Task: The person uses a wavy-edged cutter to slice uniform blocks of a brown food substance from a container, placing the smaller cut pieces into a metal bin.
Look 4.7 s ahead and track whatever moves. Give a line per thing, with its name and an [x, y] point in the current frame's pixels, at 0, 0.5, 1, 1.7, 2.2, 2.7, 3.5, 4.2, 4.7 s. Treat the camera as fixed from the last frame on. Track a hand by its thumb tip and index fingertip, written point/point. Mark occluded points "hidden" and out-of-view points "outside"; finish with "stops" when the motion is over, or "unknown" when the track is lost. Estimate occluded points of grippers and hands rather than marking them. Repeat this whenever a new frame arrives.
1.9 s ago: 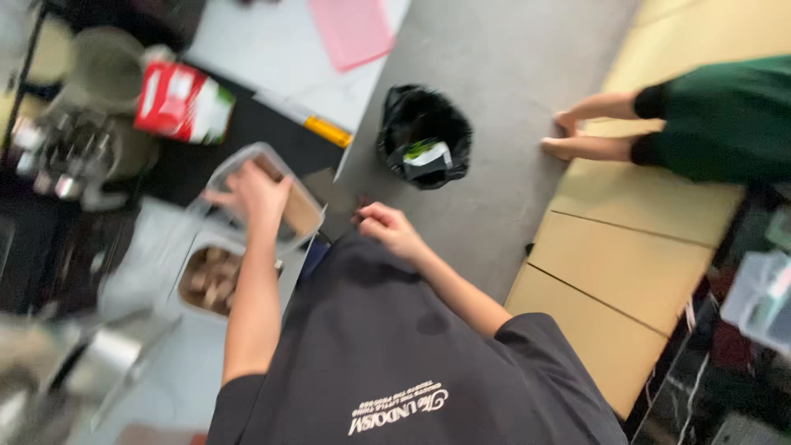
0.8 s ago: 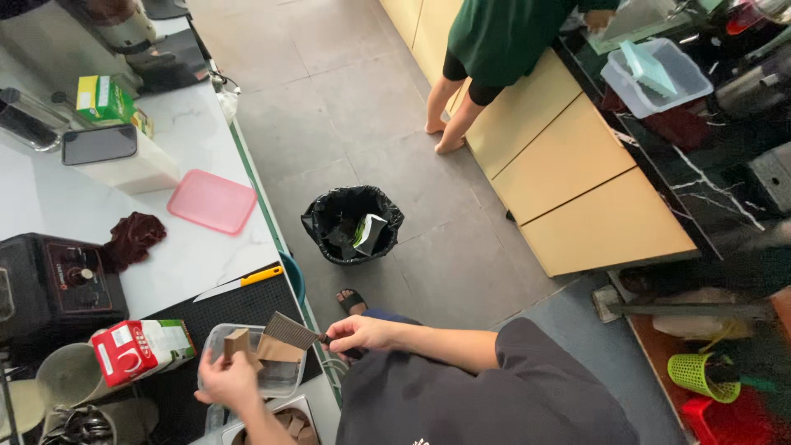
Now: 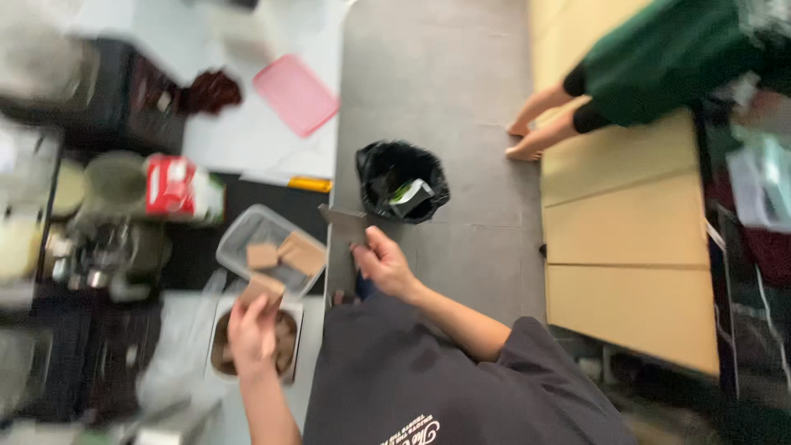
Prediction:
wavy-edged metal cutter: [347, 229] [300, 275] [303, 287] [305, 286] [312, 276] [335, 254] [320, 270] [313, 298] [310, 302]
brown jelly block: [261, 293] [284, 282] [295, 280] [296, 281] [307, 275] [321, 277] [303, 280] [311, 285] [307, 290]
left hand: [264, 298]/[254, 287] [292, 282]/[279, 264] [300, 285]/[288, 268] [304, 285]/[292, 275] [308, 279]/[304, 264] [318, 280]/[322, 263] [313, 287]/[299, 270] [325, 288]/[315, 271] [321, 295]/[311, 277]
right hand: [354, 248]/[368, 256] [322, 291]/[328, 293] [324, 296]/[333, 302] [322, 299]/[310, 281] [336, 293]/[320, 269] [357, 267]/[345, 254] [344, 257]/[332, 260] [327, 278]/[334, 279] [325, 281]/[325, 283]

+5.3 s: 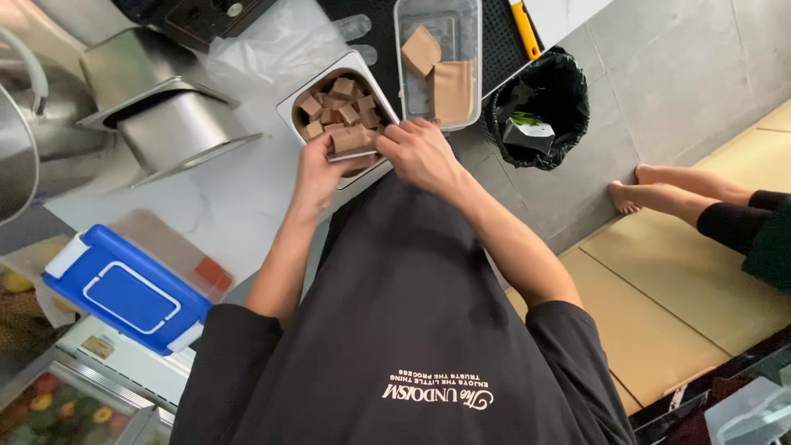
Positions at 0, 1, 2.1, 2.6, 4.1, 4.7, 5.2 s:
wavy-edged metal cutter: [356, 155] [405, 124] [484, 157] [506, 162] [438, 146] [433, 145] [447, 103]
brown jelly block: [351, 141] [328, 136] hidden hidden hidden hidden hidden
thick brown jelly block: [420, 51] [420, 51] hidden [446, 23] [442, 132] [446, 133] [430, 95]
left hand: [376, 161]/[361, 128] [336, 143]/[327, 119] [412, 65]/[436, 42] [444, 47]/[451, 4] [412, 93]/[467, 93] [411, 99]/[468, 93] [444, 109]/[440, 87]
right hand: [383, 145]/[387, 151] [408, 145]/[408, 149] [472, 174]/[476, 190] [491, 178]/[494, 197] [453, 179]/[456, 184] [436, 169]/[451, 170] [448, 139]/[459, 140]

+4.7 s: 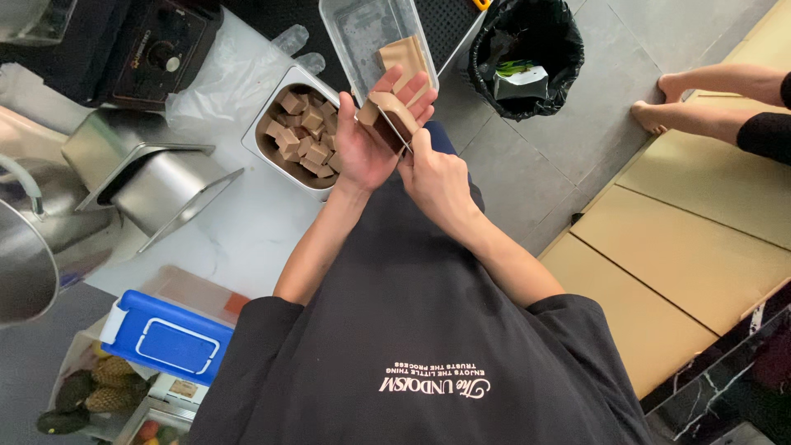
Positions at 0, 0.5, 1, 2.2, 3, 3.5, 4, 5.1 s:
wavy-edged metal cutter: [395, 131] [396, 84] [392, 81] [378, 121] [402, 127] [398, 148] [388, 147] [362, 152]
thick brown jelly block: [386, 119] [372, 83] [347, 100] [368, 111] [386, 130] [390, 140] [384, 137] [294, 143]
brown jelly slice: hidden [404, 83] hidden [367, 76] stops
left hand: [344, 95]/[401, 70] [393, 92]/[385, 71] [346, 106]/[345, 71] [348, 99]/[379, 78] [367, 97]/[403, 111] [379, 109]/[412, 123] [377, 115]/[396, 121] [306, 149]/[291, 122]
right hand: [406, 154]/[420, 150] [410, 120]/[420, 118] [405, 107]/[396, 89] [398, 144]/[407, 143] [434, 125]/[422, 125] [431, 141]/[424, 142] [413, 142]/[403, 138] [372, 150]/[365, 147]

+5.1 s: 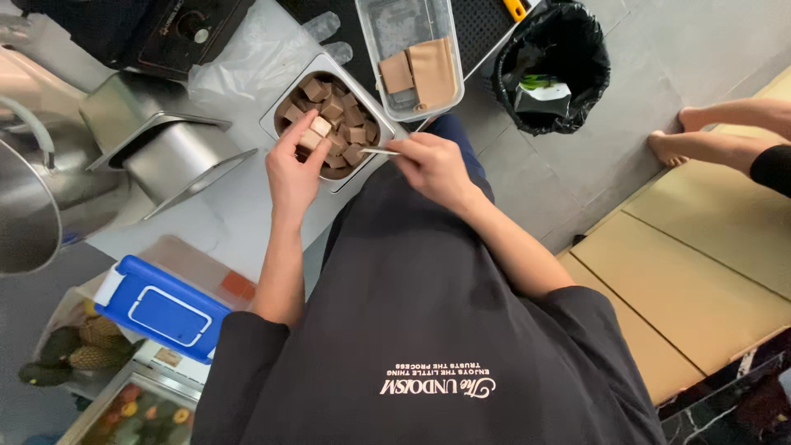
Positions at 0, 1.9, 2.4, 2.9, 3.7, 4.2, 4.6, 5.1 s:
wavy-edged metal cutter: [382, 151] [499, 123] [492, 126] [486, 115] stops
brown jelly slice: [395, 73] hidden hidden [435, 35] [438, 93] [422, 89] [422, 95] [428, 88]
left hand: [326, 142]/[315, 112] [404, 40]/[387, 30] [403, 56]/[399, 50] [427, 70]/[426, 29] [421, 100]/[426, 72] [407, 88]/[400, 69] [410, 88]/[415, 71] [412, 85]/[427, 61]
right hand: [392, 151]/[386, 146] [488, 147]/[504, 172] [485, 147]/[491, 165] [480, 139]/[480, 142] [475, 139]/[472, 128] [474, 142]/[472, 127] stops

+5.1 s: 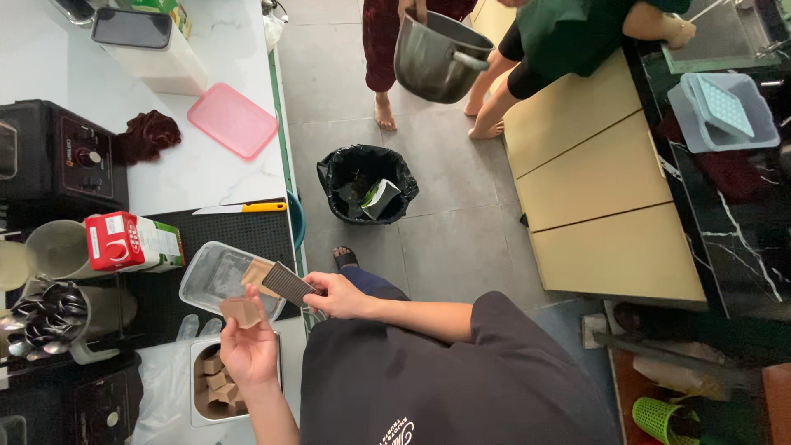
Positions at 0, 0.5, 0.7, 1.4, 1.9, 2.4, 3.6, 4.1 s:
wavy-edged metal cutter: [288, 284] [289, 285] [286, 284] [288, 285] [284, 290] [275, 302] [276, 308] [278, 324]
brown jelly slice: [241, 310] [243, 312] [245, 313] [249, 314] [247, 318] [248, 324] [248, 326] [262, 323]
left hand: [233, 318]/[237, 295] [238, 320]/[235, 304] [243, 319]/[238, 304] [249, 319]/[243, 305] [249, 322]/[242, 309] [251, 326]/[242, 314] [262, 317]/[248, 326] [271, 321]/[254, 308]
right hand: [307, 298]/[298, 294] [307, 299]/[298, 294] [305, 298]/[295, 294] [306, 300]/[296, 292] [303, 306]/[299, 294] [299, 313]/[297, 305] [305, 313]/[302, 314] [302, 325]/[299, 327]

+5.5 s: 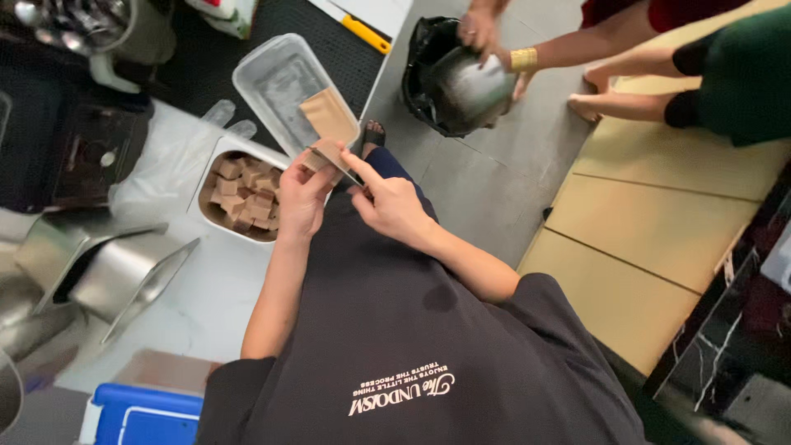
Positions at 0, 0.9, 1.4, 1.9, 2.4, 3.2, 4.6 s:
wavy-edged metal cutter: [339, 167] [355, 158] [367, 134] [366, 129] [367, 131] [340, 187] [251, 222]
brown jelly slice: [324, 157] [327, 169] [342, 172] [341, 169] [342, 168] [333, 174] [237, 217]
left hand: [337, 166]/[328, 143] [341, 173]/[334, 146] [351, 184]/[348, 145] [351, 183]/[353, 150] [346, 173]/[347, 148] [346, 191]/[346, 158] [261, 229]/[239, 197]
right hand: [356, 194]/[343, 155] [370, 185]/[360, 178] [357, 174]/[371, 137] [357, 172]/[374, 136] [368, 166]/[378, 135] [369, 173]/[365, 181] [271, 206]/[276, 208]

